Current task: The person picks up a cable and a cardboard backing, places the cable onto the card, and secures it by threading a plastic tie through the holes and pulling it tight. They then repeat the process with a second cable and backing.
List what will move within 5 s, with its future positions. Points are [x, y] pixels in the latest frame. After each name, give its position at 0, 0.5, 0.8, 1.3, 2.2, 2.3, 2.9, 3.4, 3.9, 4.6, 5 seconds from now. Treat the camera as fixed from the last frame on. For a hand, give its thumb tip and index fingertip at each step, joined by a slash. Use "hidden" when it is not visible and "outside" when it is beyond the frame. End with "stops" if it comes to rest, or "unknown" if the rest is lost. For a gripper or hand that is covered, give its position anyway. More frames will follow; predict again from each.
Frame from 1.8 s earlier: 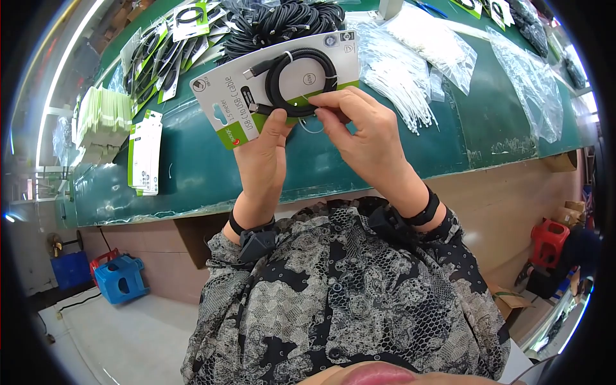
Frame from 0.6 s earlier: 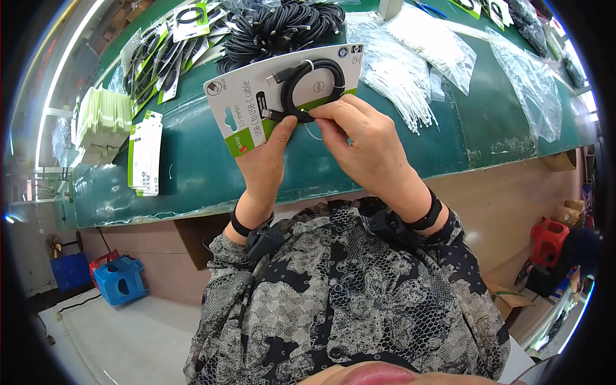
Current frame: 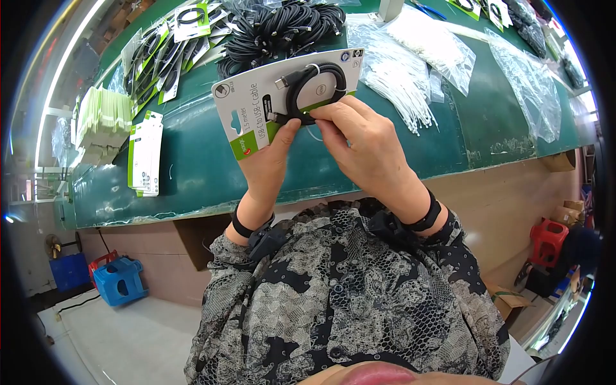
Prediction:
green and white cardboard backing: [287, 98] [284, 98] [289, 100] [286, 95] [319, 106] [319, 105] [319, 103] [324, 111] [308, 104] [304, 98] [302, 100]
coiled black USB-C cable: [315, 92] [313, 91] [316, 93] [306, 91] [331, 105] [332, 105] [331, 101] [334, 109] [324, 103] stops
white plastic zip tie: [312, 134] [311, 136] [315, 135] [307, 128] [324, 132] [325, 132] [325, 126] [327, 134] [318, 125] [319, 123] [316, 120]
left hand: [296, 120]/[273, 103] [298, 125]/[278, 108] [296, 122]/[275, 106] [282, 118]/[265, 99] [299, 127]/[299, 106] [297, 124]/[300, 105] [293, 124]/[309, 113] [293, 127]/[309, 115] [290, 121]/[299, 108] [322, 118]/[311, 108] [317, 123]/[301, 110]
right hand: [326, 121]/[321, 112] [324, 127]/[319, 118] [322, 121]/[319, 112] [370, 93]/[364, 83] [328, 132]/[328, 104] [331, 126]/[332, 98] [341, 120]/[335, 103] [331, 122]/[331, 98] [353, 104]/[374, 65] [347, 107]/[356, 66] [345, 115]/[354, 72]

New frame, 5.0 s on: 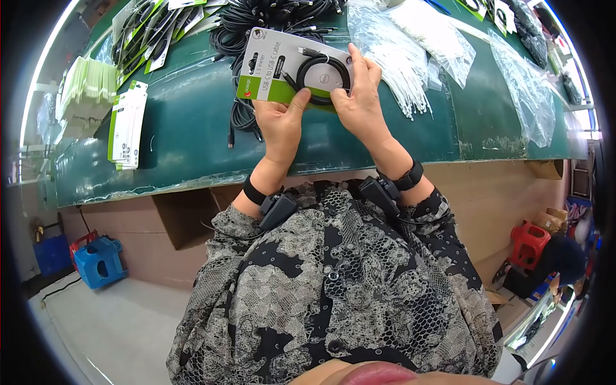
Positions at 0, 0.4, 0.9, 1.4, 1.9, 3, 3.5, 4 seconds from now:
green and white cardboard backing: [296, 71] [300, 70] [311, 83] [311, 86] [307, 69] [320, 86] [319, 87] [327, 73]
coiled black USB-C cable: [322, 79] [319, 74] [326, 82] [325, 85] hidden [331, 99] [329, 97] [331, 80]
white plastic zip tie: [310, 93] [307, 90] [314, 99] hidden hidden hidden hidden [309, 76]
left hand: [310, 95]/[295, 81] [292, 85]/[287, 74] [295, 87]/[300, 77] [314, 104]/[301, 82] [316, 98]/[304, 78] [312, 99]/[305, 81] [307, 94]/[305, 77] [305, 84]/[287, 63]
right hand: [340, 90]/[355, 48] [346, 78]/[356, 43] [332, 107]/[327, 102] [329, 113]/[328, 106] [303, 82]/[306, 75] [332, 64]/[329, 54] [344, 71]/[339, 67] [345, 78]/[343, 59]

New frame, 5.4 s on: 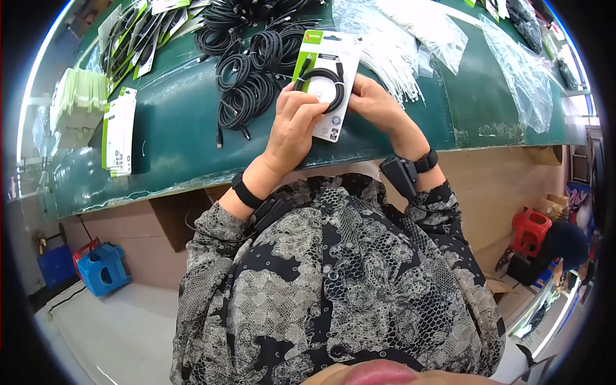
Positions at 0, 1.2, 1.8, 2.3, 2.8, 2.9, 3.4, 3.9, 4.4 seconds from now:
green and white cardboard backing: [322, 84] [305, 137] [281, 88] [293, 66] [309, 62] [311, 61] [308, 52] [297, 41] [259, 26]
coiled black USB-C cable: [321, 90] [303, 155] [290, 100] [305, 83] [313, 74] [317, 73] [305, 53] [290, 38] hidden
white plastic zip tie: [300, 80] hidden hidden [280, 84] [288, 76] [293, 75] [284, 60] hidden hidden
white plastic zip tie: hidden hidden hidden hidden hidden hidden [388, 93] [337, 84] [319, 51]
left hand: [318, 116]/[322, 103] [295, 142]/[309, 126] [282, 86]/[283, 73] [302, 94]/[300, 81] [313, 90]/[308, 74] [316, 88]/[311, 73] [298, 68]/[305, 62] [270, 50]/[300, 48] [263, 50]/[274, 50]
right hand: [336, 93]/[329, 77] [334, 132]/[336, 130] [319, 104]/[316, 98] [325, 86]/[323, 76] [394, 75]/[398, 72] [395, 72]/[400, 69] [388, 73]/[382, 68] [355, 85]/[352, 77] [339, 75]/[339, 67]

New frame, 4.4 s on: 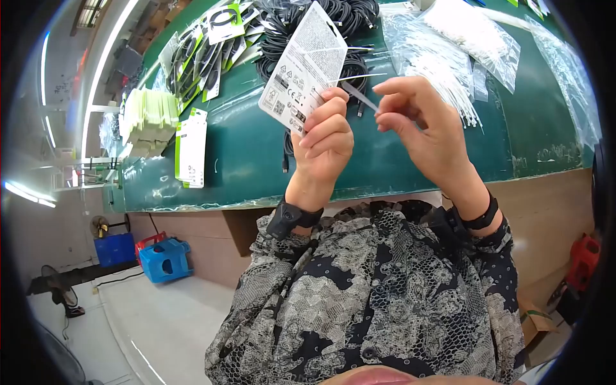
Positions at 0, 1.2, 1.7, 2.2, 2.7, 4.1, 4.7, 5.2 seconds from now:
green and white cardboard backing: [304, 72] [340, 70] [329, 61] [415, 151] [433, 159] [325, 63] [335, 66] [315, 66]
coiled black USB-C cable: hidden [335, 75] [346, 72] hidden hidden [337, 85] [342, 89] [328, 88]
white plastic zip tie: hidden [316, 81] [319, 80] hidden hidden [313, 97] [324, 107] [307, 103]
white plastic zip tie: [360, 96] [329, 115] [366, 124] hidden hidden [344, 116] [339, 120] [337, 121]
left hand: [312, 95]/[321, 95] [323, 91]/[344, 81] [344, 93]/[335, 75] [358, 132]/[357, 122] [360, 147]/[354, 138] [338, 113]/[322, 101] [337, 118]/[318, 100] [332, 118]/[316, 106]
right hand: [382, 119]/[380, 112] [372, 103]/[370, 83] [377, 113]/[368, 110] [440, 166]/[423, 124] [495, 260]/[478, 251] [360, 115]/[355, 110] [353, 120]/[346, 115] [351, 115]/[346, 109]

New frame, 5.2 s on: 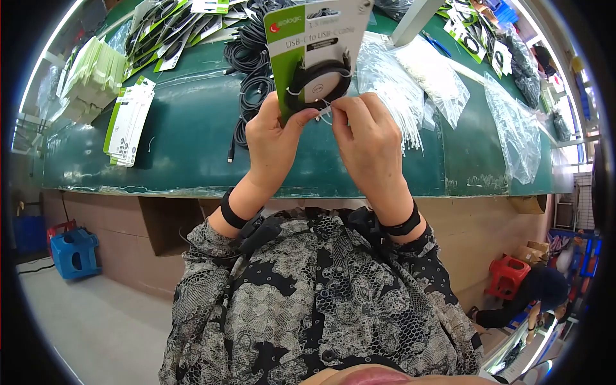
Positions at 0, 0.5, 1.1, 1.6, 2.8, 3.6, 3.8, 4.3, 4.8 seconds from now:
green and white cardboard backing: [316, 61] [311, 60] [320, 62] [303, 63] [314, 78] [389, 158] [387, 161] [373, 144] [379, 182]
coiled black USB-C cable: [319, 84] [319, 85] [322, 87] [313, 88] [323, 96] hidden hidden hidden hidden
white plastic zip tie: [294, 91] [290, 88] [296, 94] [285, 89] [296, 94] [318, 116] [311, 143] [298, 99] [294, 141]
left hand: [313, 112]/[301, 97] [312, 108]/[302, 93] [314, 112]/[301, 97] [307, 112]/[299, 95] [316, 118]/[312, 99] [331, 132]/[334, 124] [327, 136]/[333, 131] [318, 129]/[320, 116] [328, 147]/[321, 129]
right hand: [340, 112]/[339, 105] [340, 113]/[341, 107] [335, 115]/[337, 108] [339, 111]/[337, 99] [341, 129]/[338, 120] [370, 128]/[374, 112] [347, 135]/[356, 114] [324, 147]/[335, 116] [382, 207]/[372, 184]

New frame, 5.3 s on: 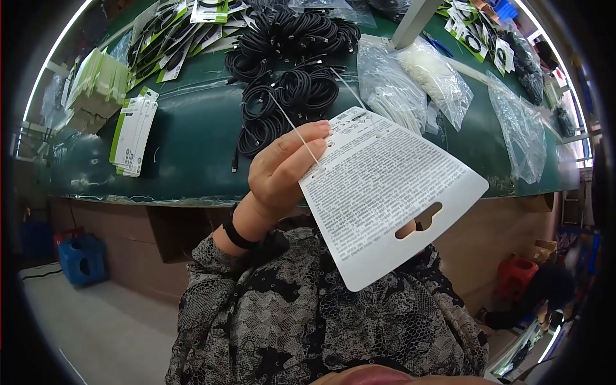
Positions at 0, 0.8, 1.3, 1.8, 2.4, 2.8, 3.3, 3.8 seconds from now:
green and white cardboard backing: [382, 191] [297, 72] [310, 74] [319, 77] [322, 77] [306, 76] [308, 77] [317, 96]
coiled black USB-C cable: hidden [311, 93] [315, 98] [318, 100] [319, 101] [314, 101] [318, 101] [324, 113]
white plastic zip tie: [295, 128] [280, 100] [291, 109] [296, 111] [297, 113] [288, 107] [292, 108] [293, 109]
white plastic zip tie: hidden [326, 121] [323, 121] [324, 121] [321, 124] [321, 124] [320, 129] [331, 146]
left hand: [333, 161]/[322, 141] [307, 118]/[295, 102] [309, 121]/[297, 108] [312, 124]/[297, 108] [312, 125]/[297, 110] [310, 123]/[296, 110] [312, 124]/[301, 111] [316, 134]/[313, 115]
right hand: [384, 183]/[371, 153] [345, 132]/[335, 116] [339, 127]/[332, 115] [336, 127]/[331, 116] [333, 129]/[329, 120] [334, 127]/[333, 121] [336, 121]/[328, 113] [332, 132]/[337, 106]

